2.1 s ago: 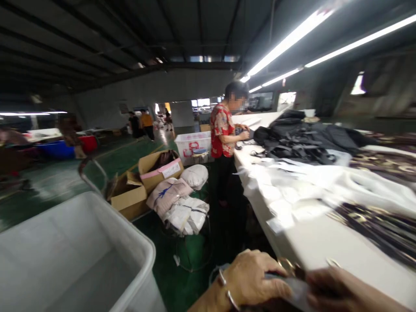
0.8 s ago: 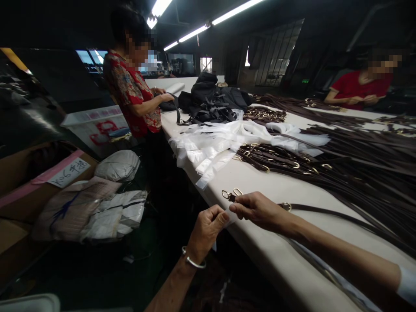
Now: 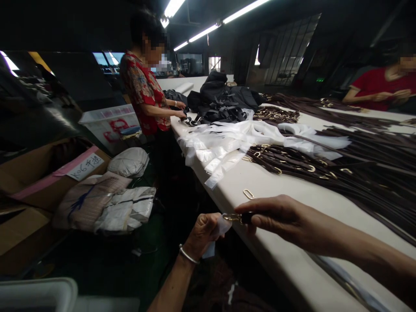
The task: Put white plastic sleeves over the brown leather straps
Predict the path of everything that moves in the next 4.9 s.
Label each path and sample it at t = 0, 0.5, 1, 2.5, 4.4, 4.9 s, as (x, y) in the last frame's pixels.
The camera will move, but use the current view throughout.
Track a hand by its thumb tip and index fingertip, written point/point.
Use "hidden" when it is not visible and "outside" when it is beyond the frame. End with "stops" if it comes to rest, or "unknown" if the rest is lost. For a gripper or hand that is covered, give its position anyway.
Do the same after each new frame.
brown leather strap with gold clasp: (248, 218) (327, 218) (333, 221) hidden hidden hidden
white plastic sleeve: (220, 228) (233, 227) (239, 232) (225, 216) hidden hidden
left hand: (213, 217)/(224, 233) (230, 224)/(231, 236) (241, 233)/(242, 244) (232, 229)/(227, 226) unknown
right hand: (251, 220)/(234, 213) (247, 231)/(241, 223) (247, 230)/(250, 236) (245, 244)/(234, 240) unknown

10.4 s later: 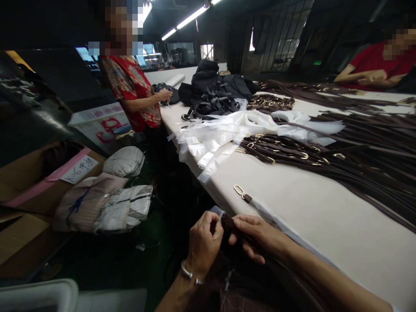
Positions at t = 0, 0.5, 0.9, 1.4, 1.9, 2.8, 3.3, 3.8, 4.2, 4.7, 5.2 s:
brown leather strap with gold clasp: (230, 224) (226, 223) (230, 225) (220, 226) (221, 224) (222, 226) (223, 225) (224, 226) (226, 227) (226, 228) (226, 230)
white plastic sleeve: (218, 212) (214, 210) (218, 217) (207, 212) (218, 220) (221, 221) (220, 222) (221, 222) (225, 223) (226, 225) (225, 226)
left hand: (217, 222)/(220, 227) (217, 221)/(221, 227) (216, 222)/(218, 226) (215, 224)/(217, 230) (218, 222)/(218, 226) (216, 227)/(218, 232) (221, 221)/(216, 227) (223, 223)/(217, 232) (225, 226)/(221, 233) (224, 229)/(223, 235) (218, 229)/(219, 235)
right hand: (232, 220)/(232, 230) (229, 226)/(230, 235) (227, 214)/(223, 226) (227, 229)/(222, 226) (226, 229)/(226, 233) (228, 234)/(228, 238) (229, 236)/(229, 240) (229, 237)/(231, 240) (232, 236)/(233, 240) (231, 240)/(232, 243) (232, 238)/(229, 239)

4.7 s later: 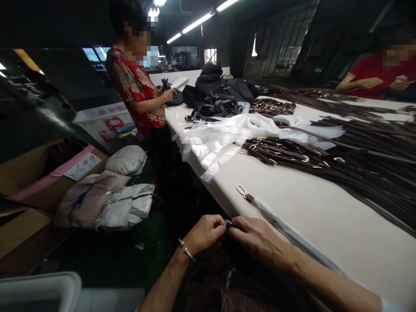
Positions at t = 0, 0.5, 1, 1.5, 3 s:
brown leather strap with gold clasp: (229, 226) (228, 228) (234, 238) (232, 234) (227, 230)
white plastic sleeve: (228, 223) (227, 224) (226, 229) (221, 218) (213, 212)

